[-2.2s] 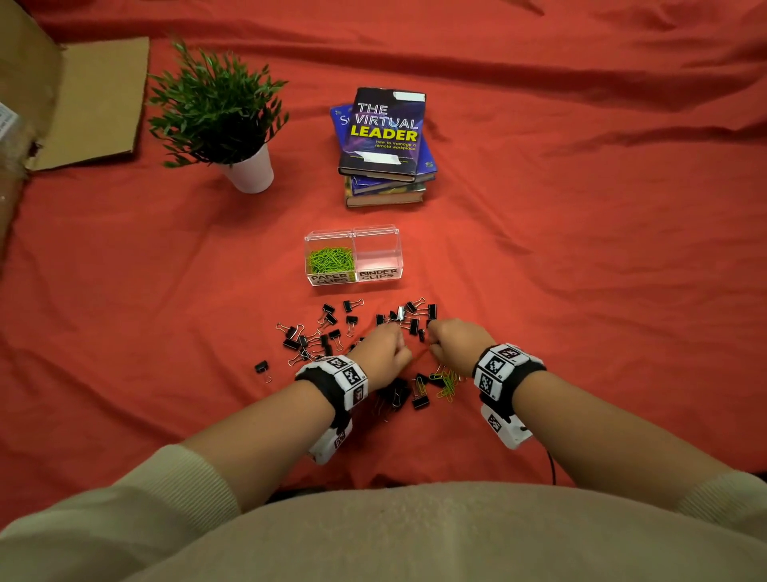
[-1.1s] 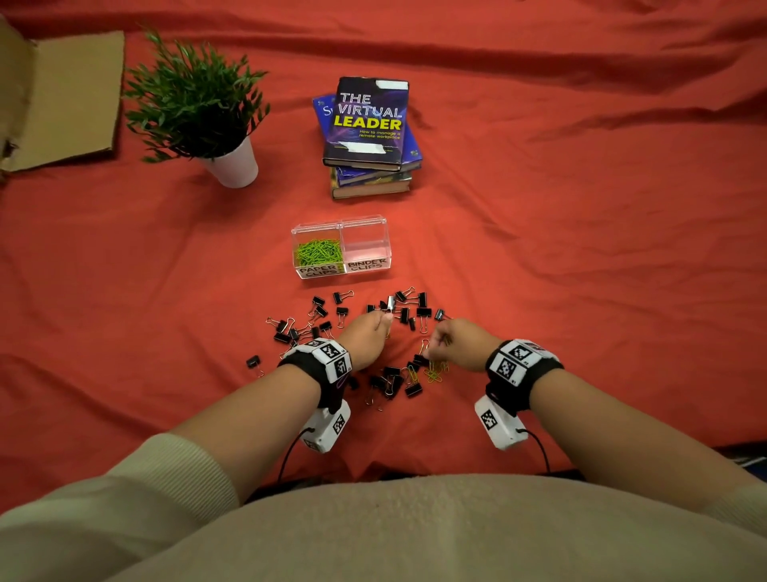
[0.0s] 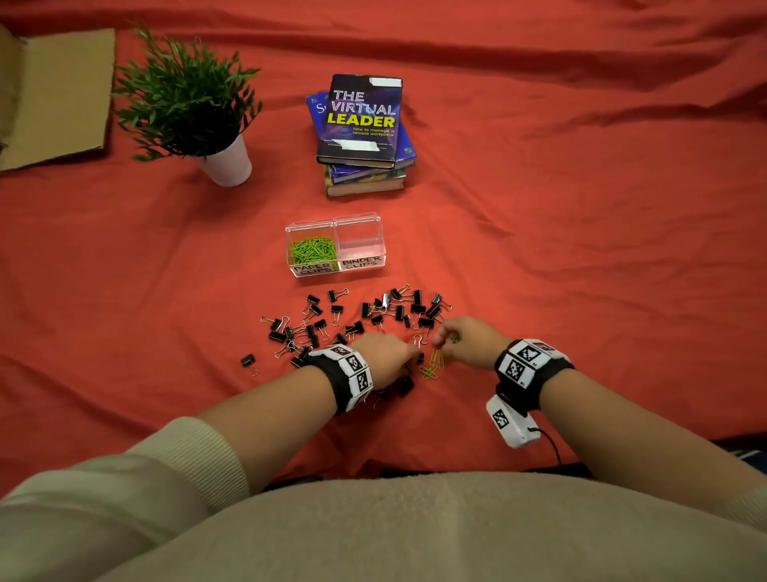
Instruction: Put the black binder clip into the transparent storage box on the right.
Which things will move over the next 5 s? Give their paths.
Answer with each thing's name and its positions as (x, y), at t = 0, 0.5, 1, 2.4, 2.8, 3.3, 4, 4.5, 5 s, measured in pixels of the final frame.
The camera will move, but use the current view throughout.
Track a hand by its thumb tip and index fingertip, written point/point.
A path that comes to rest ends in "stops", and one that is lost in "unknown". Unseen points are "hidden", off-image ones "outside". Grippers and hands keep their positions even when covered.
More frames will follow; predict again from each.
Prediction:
bunch of green paper clips: (436, 358) (424, 372) (413, 332) hidden hidden hidden hidden hidden hidden
black binder clip: hidden hidden hidden hidden hidden hidden hidden (342, 235) (359, 249)
black binder clip: hidden hidden hidden hidden hidden hidden (324, 324) (354, 315) (376, 237)
left hand: (405, 364)/(410, 357) (391, 336)/(385, 341) (323, 244)/(326, 245) (311, 356)/(312, 341) (297, 332)/(297, 326) (290, 334)/(284, 326) (287, 328)/(293, 322) (342, 240)/(344, 234) (346, 264)/(350, 259)
right hand: (444, 351)/(436, 347) (425, 376)/(423, 367) (416, 339)/(411, 332) (435, 369)/(441, 368) (398, 331)/(395, 333) (306, 270)/(300, 267) (327, 334)/(323, 322) (351, 326)/(344, 321) (368, 244)/(362, 241)

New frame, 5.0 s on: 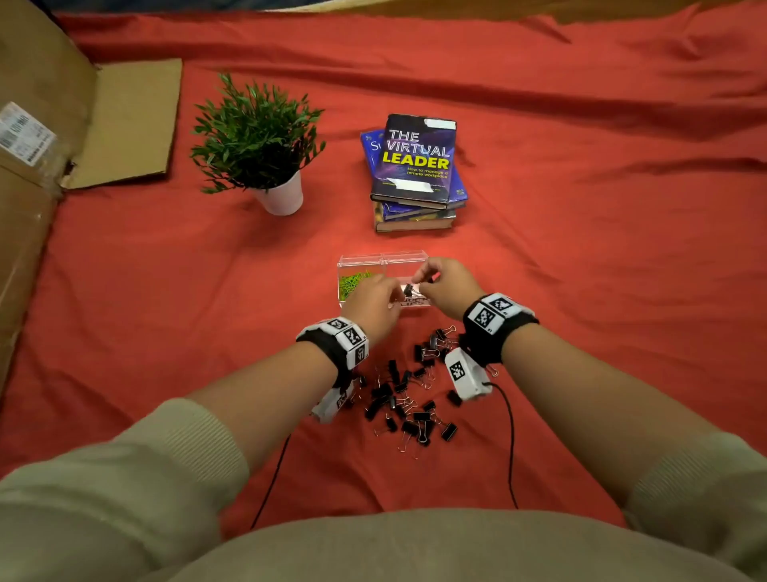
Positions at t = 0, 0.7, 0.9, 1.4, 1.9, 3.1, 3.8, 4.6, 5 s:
bunch of black binder clips: (427, 352) (425, 362) (427, 360) (416, 275) (404, 289) (404, 289) hidden hidden hidden
black binder clip: hidden hidden hidden hidden (416, 366) (419, 364) (417, 316) hidden hidden
bunch of black binder clips: hidden hidden hidden (388, 372) (380, 381) (384, 378) (390, 385) (413, 289) hidden
black binder clip: hidden hidden hidden hidden hidden hidden hidden (478, 359) (464, 369)
left hand: (397, 305)/(401, 300) (409, 383)/(400, 364) (398, 379)/(393, 365) (387, 377)/(390, 357) (386, 398)/(396, 355) (371, 377)/(381, 365) (388, 385)/(385, 370) (412, 295)/(411, 281) (392, 345)/(413, 329)
right hand: (422, 287)/(416, 284) (432, 369)/(420, 355) (435, 369)/(420, 358) (415, 292)/(407, 275) (424, 355)/(412, 337) (424, 355)/(415, 352) (412, 322)/(408, 315) (475, 376)/(470, 345) (455, 381)/(457, 370)

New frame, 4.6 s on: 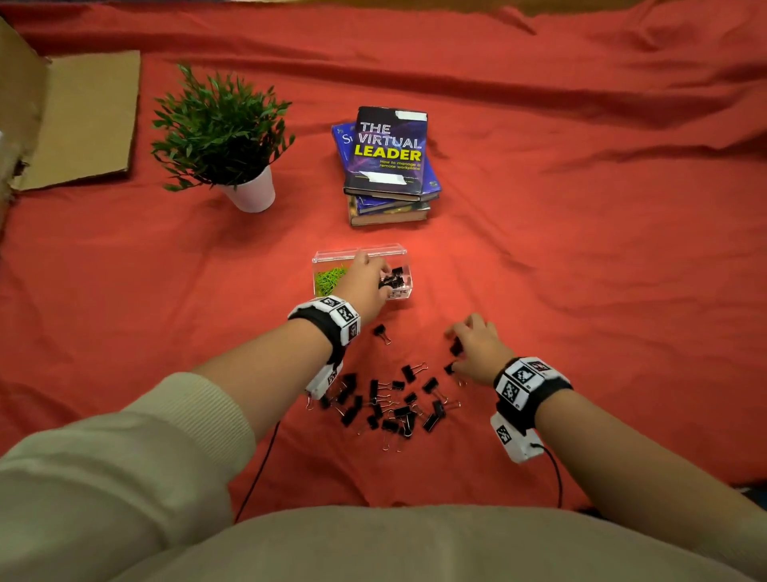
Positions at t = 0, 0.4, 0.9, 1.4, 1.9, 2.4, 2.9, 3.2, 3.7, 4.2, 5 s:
black binder clip: (457, 348) (443, 358) (426, 307) hidden hidden hidden hidden hidden hidden hidden hidden
bunch of black binder clips: hidden hidden (434, 363) (434, 363) (430, 367) (439, 362) (394, 269) hidden hidden hidden hidden
bunch of black binder clips: hidden hidden hidden hidden hidden hidden (383, 357) (378, 366) (368, 383) (350, 375) (344, 371)
black binder clip: hidden hidden hidden hidden hidden hidden (414, 395) (414, 395) (414, 393) (384, 363) (386, 266)
left hand: (389, 288)/(388, 274) (372, 339)/(392, 322) (370, 343)/(382, 322) (377, 334)/(376, 323) (400, 310)/(396, 288) (399, 371)/(400, 361) (382, 361)/(377, 357) (368, 383)/(377, 362) (367, 386)/(366, 376) (354, 381)/(357, 366) (349, 384)/(347, 372)
right hand: (454, 365)/(449, 336) (435, 371)/(437, 360) (420, 318)/(415, 313) (419, 300)/(407, 296) (438, 374)/(421, 357) (438, 372)/(434, 366) (395, 277)/(393, 273) (386, 306)/(378, 296) (419, 399)/(408, 386) (387, 372)/(378, 350) (385, 274)/(384, 267)

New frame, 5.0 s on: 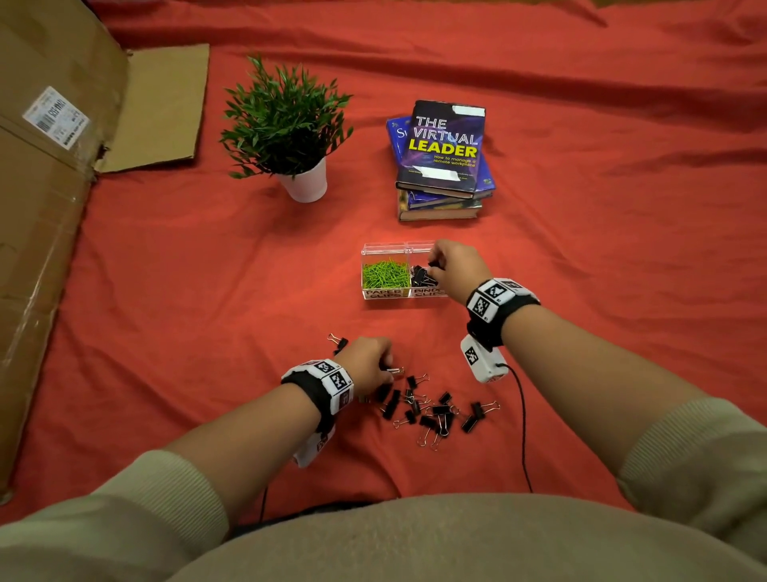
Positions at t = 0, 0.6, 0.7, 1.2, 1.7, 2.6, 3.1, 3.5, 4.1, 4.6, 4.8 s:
bunch of black binder clips: (386, 364) (426, 272) (426, 274) hidden hidden hidden hidden hidden hidden hidden hidden
bunch of black binder clips: hidden (386, 390) (386, 390) (384, 389) (383, 391) (427, 273) hidden hidden hidden hidden hidden
bunch of black binder clips: hidden hidden hidden hidden hidden (443, 419) (448, 419) (445, 393) (450, 378) (450, 261) (435, 270)
bunch of black binder clips: hidden hidden hidden hidden hidden (394, 400) (394, 400) (394, 400) (398, 398) (411, 341) (416, 318)
left hand: (389, 377)/(389, 365) (427, 278)/(428, 270) (428, 284)/(429, 271) (382, 404)/(386, 380) (385, 398)/(386, 378) (423, 273)/(430, 271) (429, 307)/(433, 297) (399, 416)/(399, 381) (394, 402)/(397, 390) (392, 390)/(397, 390) (391, 386)/(398, 383)
right hand: (433, 270)/(432, 264) (424, 385)/(408, 368) (424, 386)/(414, 370) (411, 403)/(413, 384) (418, 405)/(413, 394) (455, 294)/(445, 285) (451, 431)/(437, 398) (445, 408)/(442, 386) (445, 391)/(445, 380) (447, 271)/(449, 267) (444, 274)/(438, 271)

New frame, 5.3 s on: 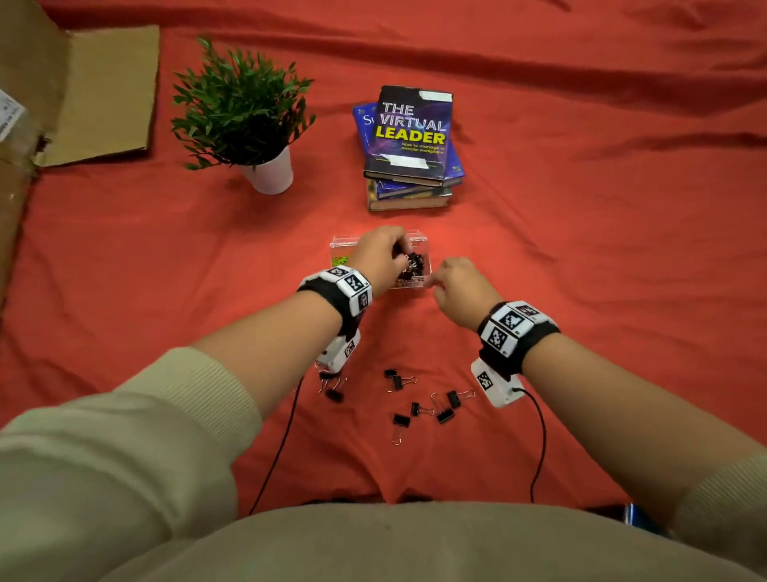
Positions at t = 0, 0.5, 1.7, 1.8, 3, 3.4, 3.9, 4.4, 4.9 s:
bunch of black binder clips: (399, 251) (410, 262) hidden hidden hidden hidden hidden hidden hidden
pair of black binder clips: (449, 408) (449, 406) (439, 396) (440, 391) hidden hidden hidden hidden hidden
pair of black binder clips: (394, 378) (394, 378) (403, 378) (405, 380) (395, 262) hidden hidden hidden hidden
black binder clip: (286, 377) (286, 377) (286, 377) (286, 377) hidden hidden (288, 372) (313, 350) (309, 356)
black binder clip: hidden hidden hidden hidden hidden (326, 376) (335, 372) (378, 334) (405, 261)
left hand: (398, 259)/(408, 257) (399, 273)/(413, 261) (405, 381)/(404, 367) (404, 386)/(400, 374) (384, 269)/(395, 256) (295, 358)/(299, 349) (295, 379)/(295, 369) (316, 358)/(313, 346) (309, 365)/(319, 348)
right hand: (438, 287)/(426, 287) (442, 407)/(431, 378) (444, 402)/(434, 388) (442, 402)/(433, 389) (409, 402)/(399, 394) (387, 379)/(381, 371) (342, 379)/(340, 369) (376, 342)/(371, 339) (406, 265)/(401, 262)

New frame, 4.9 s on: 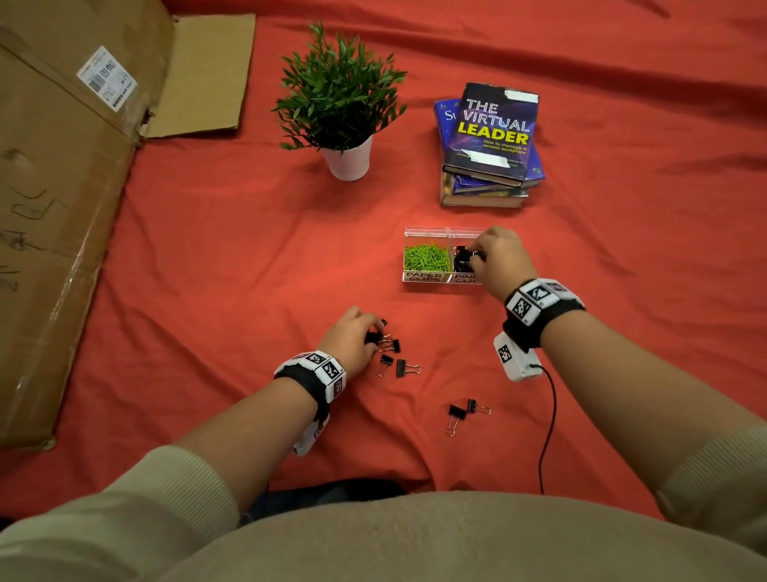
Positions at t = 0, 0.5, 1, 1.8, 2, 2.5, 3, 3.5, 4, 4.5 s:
black binder clip: (373, 338) (378, 340) (362, 336) (473, 244) hidden hidden hidden hidden hidden hidden
pair of black binder clips: (400, 367) (409, 365) (392, 347) (511, 266) (505, 246) hidden hidden hidden hidden hidden
black binder clip: (386, 360) (386, 360) (386, 360) (386, 360) (386, 360) (386, 360) (386, 360) (385, 367) (380, 375) (441, 305)
pair of black binder clips: (464, 409) (464, 409) (464, 409) (464, 409) (464, 409) (464, 409) (464, 409) (457, 412) (457, 415) (496, 297)
left hand: (372, 346)/(383, 332) (389, 350)/(383, 336) (369, 340)/(372, 330) (472, 249)/(477, 241) (464, 261)/(471, 253) (373, 299)/(380, 292) (378, 332)/(379, 318) (382, 370)/(392, 359) (380, 380)/(381, 368) (440, 313)/(444, 307)
right hand: (479, 260)/(473, 256) (409, 376)/(408, 363) (392, 356)/(389, 339) (500, 278)/(502, 275) (498, 256)/(499, 252) (488, 264)/(485, 262) (456, 378)/(446, 376) (474, 408)/(464, 396) (464, 424)/(449, 408) (488, 307)/(496, 295)

